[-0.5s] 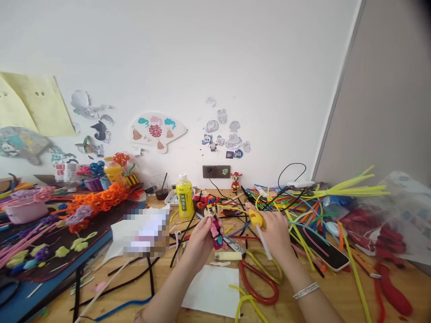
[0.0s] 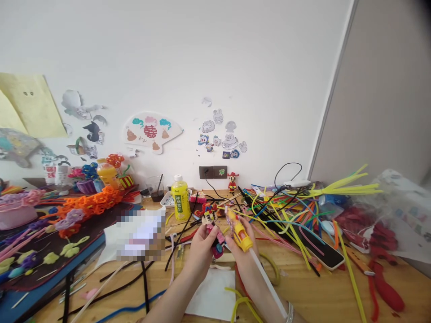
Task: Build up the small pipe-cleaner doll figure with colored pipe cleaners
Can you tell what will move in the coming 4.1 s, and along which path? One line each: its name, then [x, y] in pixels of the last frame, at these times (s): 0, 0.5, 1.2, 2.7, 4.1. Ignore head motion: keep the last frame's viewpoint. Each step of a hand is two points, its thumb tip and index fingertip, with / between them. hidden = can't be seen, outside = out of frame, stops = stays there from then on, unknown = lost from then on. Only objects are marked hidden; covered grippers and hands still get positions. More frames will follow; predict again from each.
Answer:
pipe-cleaner doll with red hat: [213, 233] [216, 237] [211, 234] [198, 224] [206, 230]
yellow hot glue gun: [240, 231] [240, 233] [253, 222] [248, 228] [244, 232]
pink pipe-cleaner doll arm: [220, 237] [227, 229] [226, 227] [211, 218] [221, 220]
left hand: [218, 226]/[217, 226] [226, 231]/[224, 233] [225, 227]/[220, 230] [210, 219]/[204, 219] [217, 222]/[215, 224]
right hand: [229, 236]/[238, 218] [229, 236]/[242, 217] [243, 224]/[252, 209] [240, 230]/[244, 223] [247, 233]/[243, 225]

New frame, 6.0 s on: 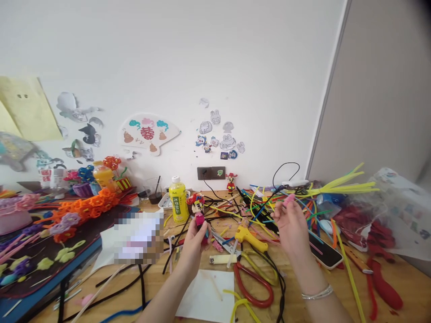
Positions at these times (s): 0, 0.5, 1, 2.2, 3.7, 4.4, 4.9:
pipe-cleaner doll with red hat: [199, 218] [221, 227] [222, 228] [224, 229] [225, 228] [215, 227] [210, 229]
pink pipe-cleaner doll arm: [289, 200] [226, 235] [226, 237] [225, 236] [225, 237] [211, 234] [206, 235]
left hand: [208, 221]/[206, 218] [226, 250]/[227, 236] [226, 247]/[229, 235] [222, 241]/[224, 229] [225, 242]/[223, 230] [211, 228]/[223, 236] [208, 226]/[218, 237]
right hand: [288, 202]/[285, 205] [227, 239]/[227, 238] [228, 241]/[228, 243] [230, 241]/[230, 251] [230, 242]/[230, 256] [238, 230]/[234, 237] [235, 232]/[231, 242]

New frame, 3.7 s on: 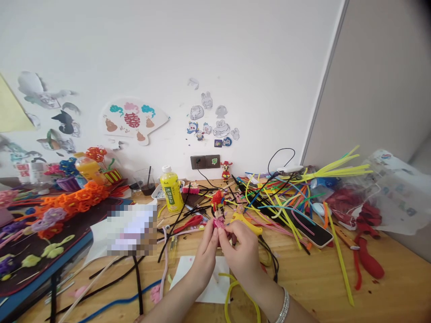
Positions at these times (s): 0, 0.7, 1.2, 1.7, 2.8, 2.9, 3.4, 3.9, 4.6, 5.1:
pipe-cleaner doll with red hat: [218, 216] [208, 216] [203, 218] [199, 218] [198, 215] [200, 215] [191, 209] [186, 208] stops
yellow hot glue gun: [245, 222] [245, 222] [245, 222] [245, 222] [245, 222] [245, 222] [238, 219] [244, 205] [237, 210] [238, 209]
pink pipe-cleaner doll arm: [219, 224] [204, 223] [198, 224] [195, 223] [196, 221] [199, 222] [191, 215] [186, 214] stops
pink pipe-cleaner doll arm: hidden hidden hidden hidden [217, 225] [218, 225] [210, 216] [207, 214] stops
left hand: [218, 229]/[217, 218] [204, 217]/[216, 224] [201, 214]/[211, 225] [199, 212]/[206, 223] [216, 226]/[213, 225] [218, 227]/[215, 226] [211, 219]/[205, 220] stops
right hand: [223, 229]/[224, 243] [231, 217]/[227, 224] [228, 219]/[225, 229] [228, 219]/[226, 230] [218, 222]/[219, 222] [219, 219]/[220, 221] [247, 229]/[244, 219] [242, 210]/[240, 211] [234, 210]/[236, 222] [235, 209]/[238, 222]

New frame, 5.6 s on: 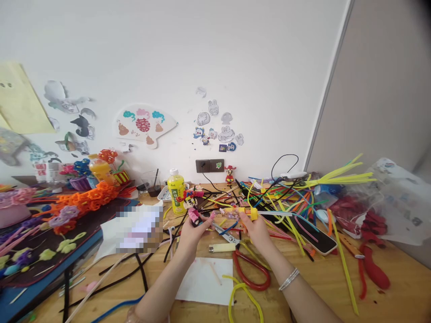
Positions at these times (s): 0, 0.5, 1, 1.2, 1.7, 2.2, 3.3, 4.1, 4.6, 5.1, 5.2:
pipe-cleaner doll with red hat: [193, 212] [197, 210] [200, 214] [205, 216] [211, 220] [214, 221] stops
yellow hot glue gun: [243, 212] [240, 218] [256, 231] stops
pink pipe-cleaner doll arm: [193, 216] [197, 217] [199, 220] [203, 222] [207, 226] [210, 229] stops
pink pipe-cleaner doll arm: [212, 215] [220, 217] [224, 220] [226, 221] [225, 220] [219, 223] [219, 226] [220, 227] [220, 226] [223, 227] [223, 228]
left hand: [214, 218]/[208, 221] [221, 220]/[211, 223] [223, 223]/[216, 226] [223, 225]/[220, 226] [230, 232]/[222, 232] [233, 236]/[226, 228] [229, 237]/[228, 228] [230, 237]/[230, 228] [230, 237]/[228, 230] [229, 239]/[227, 224] [228, 238]/[228, 225]
right hand: [240, 213]/[240, 223] [242, 224]/[244, 222] [224, 226]/[219, 223] [225, 224]/[223, 223] [228, 222]/[222, 220] [227, 224]/[220, 220] [226, 229]/[219, 222] [226, 229]/[218, 223] [226, 228]/[218, 221] [223, 233]/[218, 220] [223, 233]/[217, 222]

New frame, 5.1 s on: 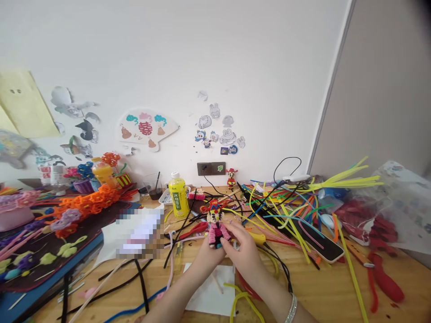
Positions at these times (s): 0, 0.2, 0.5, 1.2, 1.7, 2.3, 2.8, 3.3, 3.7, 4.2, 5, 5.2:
pipe-cleaner doll with red hat: [215, 228] [216, 228] [216, 228] [226, 229] [232, 233] [238, 247] [225, 242] [214, 228] [215, 227] [216, 226] [215, 223] [214, 227]
pink pipe-cleaner doll arm: [211, 236] [212, 236] [212, 236] [220, 233] [222, 238] [225, 247] [217, 243] [208, 240] [211, 240] [212, 238] [211, 233] [211, 238]
left hand: [231, 244]/[229, 228] [229, 243]/[229, 230] [228, 245]/[228, 237] [223, 244]/[224, 240] [215, 237]/[221, 232] [214, 240]/[219, 234] unknown
right hand: [224, 239]/[219, 224] [225, 238]/[218, 227] [222, 239]/[218, 227] [223, 236]/[222, 228] [226, 239]/[228, 225] [226, 253]/[231, 236] [231, 255]/[226, 235] [227, 250]/[223, 230] [228, 247]/[222, 229] [228, 244]/[222, 228] [223, 250]/[219, 226] [220, 240]/[218, 227]

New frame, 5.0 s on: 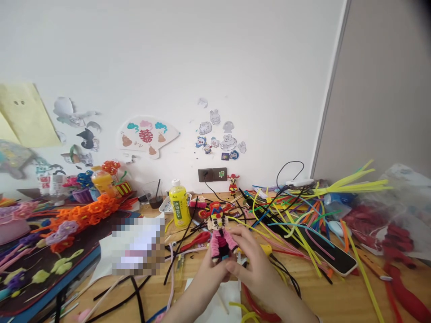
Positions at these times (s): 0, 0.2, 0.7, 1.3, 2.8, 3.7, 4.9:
pipe-cleaner doll with red hat: [218, 234] [217, 238] [230, 224] [229, 227] [229, 229] [229, 228] [229, 224]
pink pipe-cleaner doll arm: [214, 246] [215, 250] [228, 232] [226, 237] [226, 238] [226, 237] [220, 230]
pink pipe-cleaner doll arm: [230, 240] [230, 244] [241, 228] [239, 234] [238, 235] [239, 235] [232, 232]
left hand: [235, 260]/[227, 256] [237, 267]/[232, 246] [228, 251]/[224, 222] [227, 247]/[224, 228] [227, 251]/[226, 231] [230, 252]/[224, 229] [227, 244]/[233, 246]
right hand: [228, 265]/[223, 238] [225, 253]/[221, 238] [236, 235]/[232, 225] [234, 240]/[233, 225] [235, 242]/[233, 227] [234, 241]/[238, 227] [246, 224]/[240, 222]

